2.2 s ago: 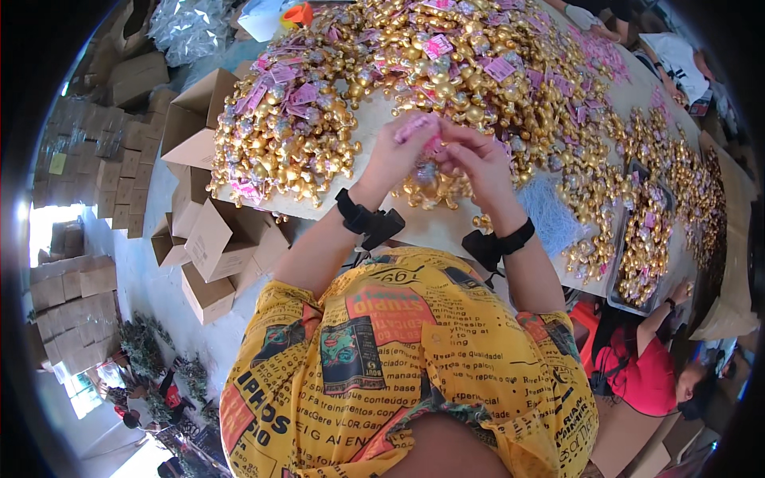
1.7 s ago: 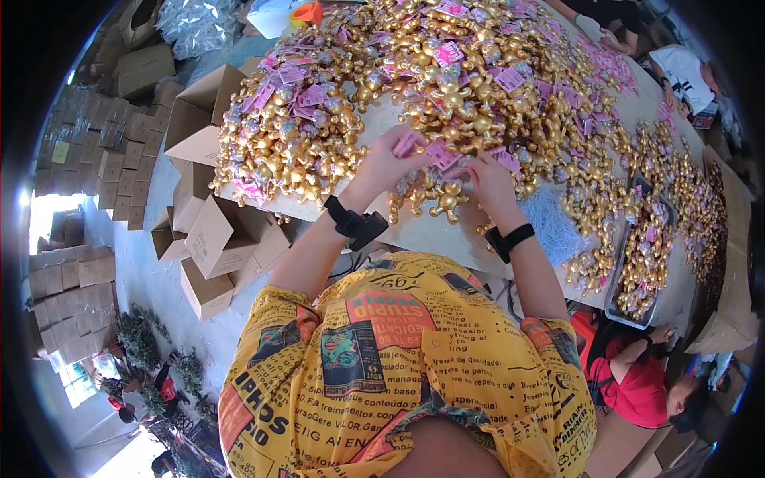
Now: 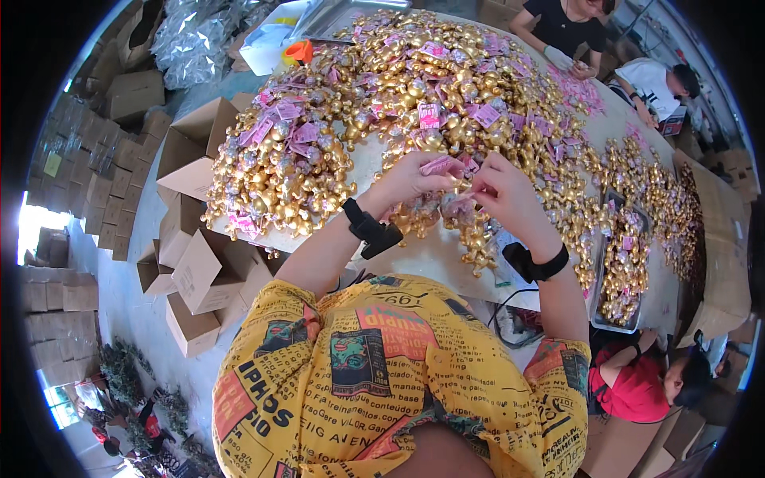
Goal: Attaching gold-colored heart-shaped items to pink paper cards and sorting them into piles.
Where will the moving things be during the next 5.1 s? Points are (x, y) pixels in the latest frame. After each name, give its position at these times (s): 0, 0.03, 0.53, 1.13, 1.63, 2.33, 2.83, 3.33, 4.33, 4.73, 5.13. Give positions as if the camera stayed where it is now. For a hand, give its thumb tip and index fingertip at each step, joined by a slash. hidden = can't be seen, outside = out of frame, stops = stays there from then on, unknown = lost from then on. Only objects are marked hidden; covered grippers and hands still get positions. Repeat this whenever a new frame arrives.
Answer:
bunch of gold ornaments with pink cards: (427, 197) (428, 196) (448, 216) (454, 222) (458, 225) (462, 230) (450, 231) (452, 224) (452, 229) (469, 234) (473, 228)
thin clear plastic tie: hidden hidden hidden hidden hidden hidden hidden hidden (508, 235) (516, 222) (501, 208)
left hand: (455, 190)/(458, 175) (455, 188)/(461, 172) (473, 190)/(483, 178) (478, 193)/(490, 182) (483, 197)/(491, 187) (483, 205)/(491, 194) (469, 209)/(475, 202) (466, 191)/(475, 197) (473, 200)/(482, 204) (496, 212)/(496, 214) (499, 205)/(497, 209)
right hand: (477, 190)/(480, 185) (477, 192)/(480, 187) (459, 209)/(459, 158) (467, 213)/(460, 165) (468, 214)/(465, 171) (473, 219)/(475, 174) (459, 220)/(473, 182) (544, 239)/(542, 242) (507, 235)/(510, 237) (523, 221)/(522, 224) (507, 215)/(509, 211)

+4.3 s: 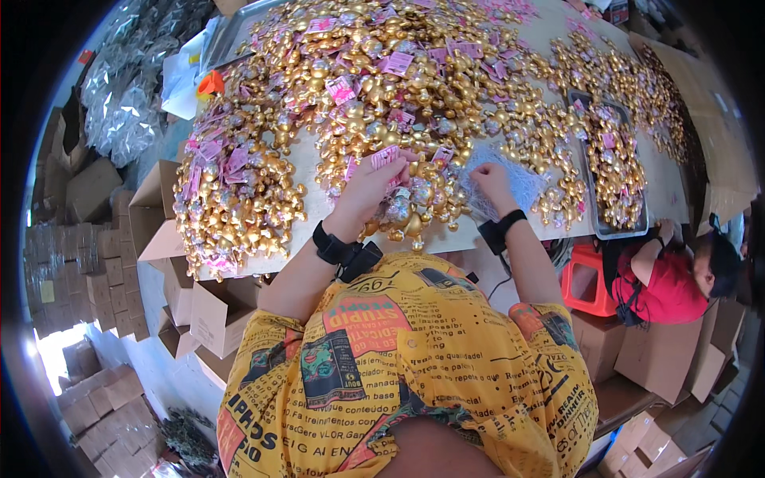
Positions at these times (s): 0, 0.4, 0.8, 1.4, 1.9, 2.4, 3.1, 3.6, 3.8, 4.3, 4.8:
bunch of gold ornaments with pink cards: (396, 196) (416, 194) (418, 186) (403, 188) (399, 192) (401, 193) (394, 195) (396, 193) (395, 196) (400, 192) (402, 194)
thin clear plastic tie: (473, 174) (467, 161) (439, 155) (415, 152) hidden hidden (405, 151) (404, 146) (401, 144) hidden hidden
left hand: (405, 158)/(418, 159) (435, 160)/(439, 162) (436, 152)/(437, 156) (422, 159)/(426, 154) (418, 159)/(421, 148) (416, 162)/(418, 150) (405, 156)/(409, 152) (409, 156)/(412, 150) (414, 157)/(416, 150) (418, 158)/(419, 152) (421, 159)/(422, 149)
right hand: (472, 175)/(476, 175) (474, 158)/(474, 161) (447, 160)/(449, 155) (424, 153)/(426, 149) (409, 174)/(404, 127) (403, 183)/(393, 135) (417, 154)/(402, 138) (410, 149)/(407, 141) (407, 147)/(404, 140) (413, 157)/(403, 150) (412, 147)/(408, 141)

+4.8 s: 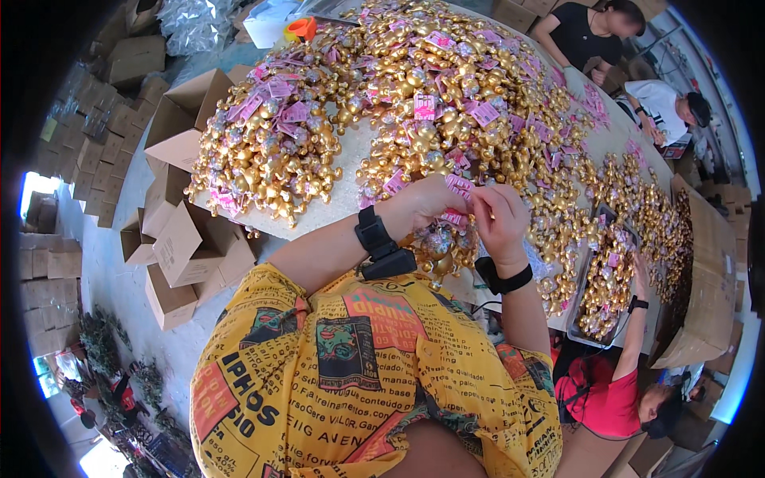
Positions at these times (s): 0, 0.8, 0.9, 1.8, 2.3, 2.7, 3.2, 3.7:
bunch of gold ornaments with pink cards: (445, 229) (441, 235) (440, 235) (439, 223) (423, 215) (403, 203) (414, 200) (418, 199)
thin clear plastic tie: hidden hidden hidden (452, 189) (453, 181) (457, 178) (439, 158) (463, 163)
left hand: (473, 208)/(477, 201) (467, 214)/(471, 206) (467, 212)/(470, 206) (455, 213)/(459, 204) (447, 185)/(450, 186) (424, 165)/(424, 166) (430, 155)/(425, 158) (434, 151)/(432, 155)
right hand: (476, 196)/(479, 190) (473, 205)/(476, 199) (470, 205)/(474, 200) (460, 190)/(460, 186) (462, 180)/(463, 180) (489, 187)/(490, 184) (455, 165)/(457, 162) (493, 172)/(495, 169)

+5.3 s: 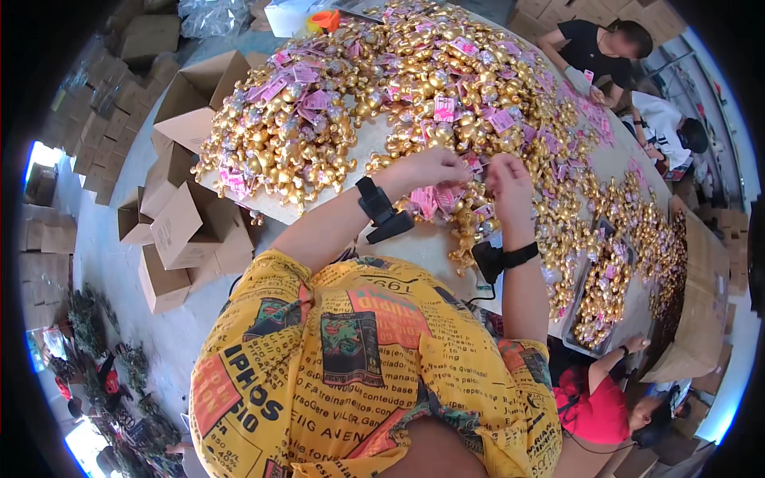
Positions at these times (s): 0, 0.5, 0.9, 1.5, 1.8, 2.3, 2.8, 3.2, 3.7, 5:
bunch of gold ornaments with pink cards: (430, 203) (431, 204) (434, 203) (431, 206) (429, 200) (445, 206) (434, 168) (420, 128) (400, 73) (258, 53)
thin clear plastic tie: (477, 171) (462, 170) (461, 173) (456, 175) (456, 169) hidden hidden hidden hidden hidden
left hand: (464, 173)/(460, 181) (459, 176)/(465, 175) (455, 169)/(460, 172) (449, 175)/(447, 186) (448, 163)/(451, 169) (486, 172)/(480, 173) (521, 120)/(514, 108) (488, 82)/(487, 66) outside (255, 52)/(256, 44)
right hand: (493, 165)/(490, 165) (466, 176)/(466, 177) (464, 177)/(455, 172) (461, 179)/(459, 174) (483, 167)/(479, 169) (643, 186)/(636, 180) (581, 144)/(572, 139) (615, 168)/(606, 164) (578, 169)/(576, 171) (367, 44)/(375, 40)

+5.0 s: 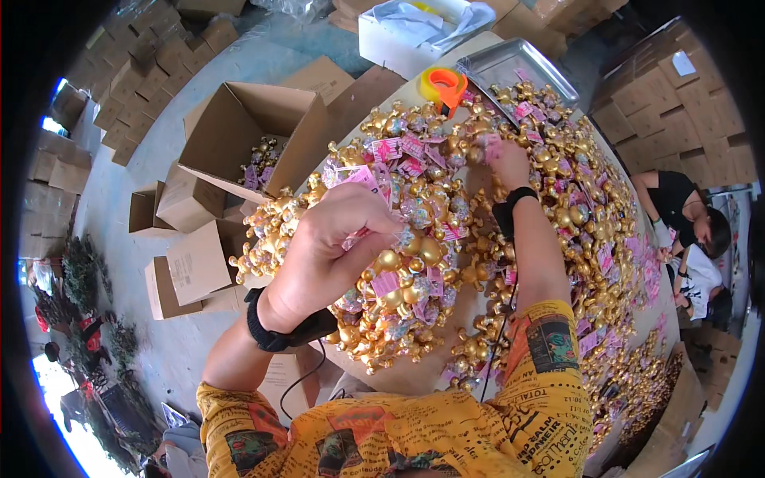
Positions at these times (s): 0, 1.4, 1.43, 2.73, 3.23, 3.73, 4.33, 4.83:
bunch of gold ornaments with pink cards: (388, 239) (392, 240) (392, 239) (399, 252) stops
gold ornament with pink card: (480, 147) (468, 138) (469, 140) (560, 274) (490, 345) hidden hidden hidden
gold ornament with pink card: hidden hidden hidden hidden hidden (366, 176) (440, 190) (351, 220)
left hand: (386, 241)/(393, 233) (393, 244)/(399, 240) (392, 245)/(398, 241) (419, 237)/(410, 235) (359, 174)/(355, 161) (365, 184)/(365, 169) (419, 145)/(452, 165) (337, 206)/(350, 192)
right hand: (491, 155)/(500, 151) (491, 116)/(487, 113) (496, 113)/(491, 111) (583, 275)/(573, 263) (508, 344)/(518, 336) (456, 172)/(466, 157) (503, 188)/(498, 158) (474, 139)/(473, 112)

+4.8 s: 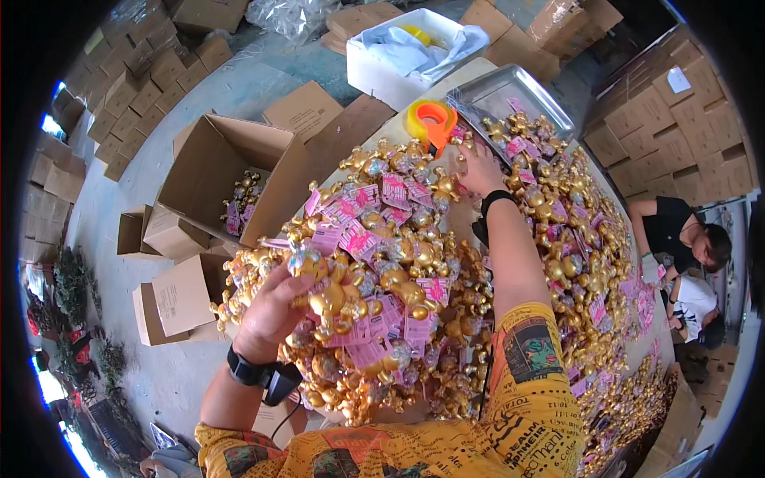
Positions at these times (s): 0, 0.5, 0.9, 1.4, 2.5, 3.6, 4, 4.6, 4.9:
gold ornament with pink card: (325, 288) (319, 291) (320, 298) (306, 362) (335, 423) (381, 428) (411, 439) outside (373, 451)
gold ornament with pink card: hidden hidden hidden hidden (502, 263) (450, 436) outside outside hidden
left hand: (309, 277)/(326, 254) (299, 279)/(316, 259) (299, 298)/(313, 271) (262, 341)/(308, 326) (326, 411)/(348, 409) (399, 412)/(412, 407) (423, 441)/(432, 435) outside (396, 444)/(407, 440)
right hand: (463, 178)/(463, 149) (482, 192)/(486, 175) (496, 220)/(501, 191) (518, 253)/(523, 232) (494, 274)/(497, 253) (482, 430)/(485, 429) outside outside (477, 420)/(486, 409)

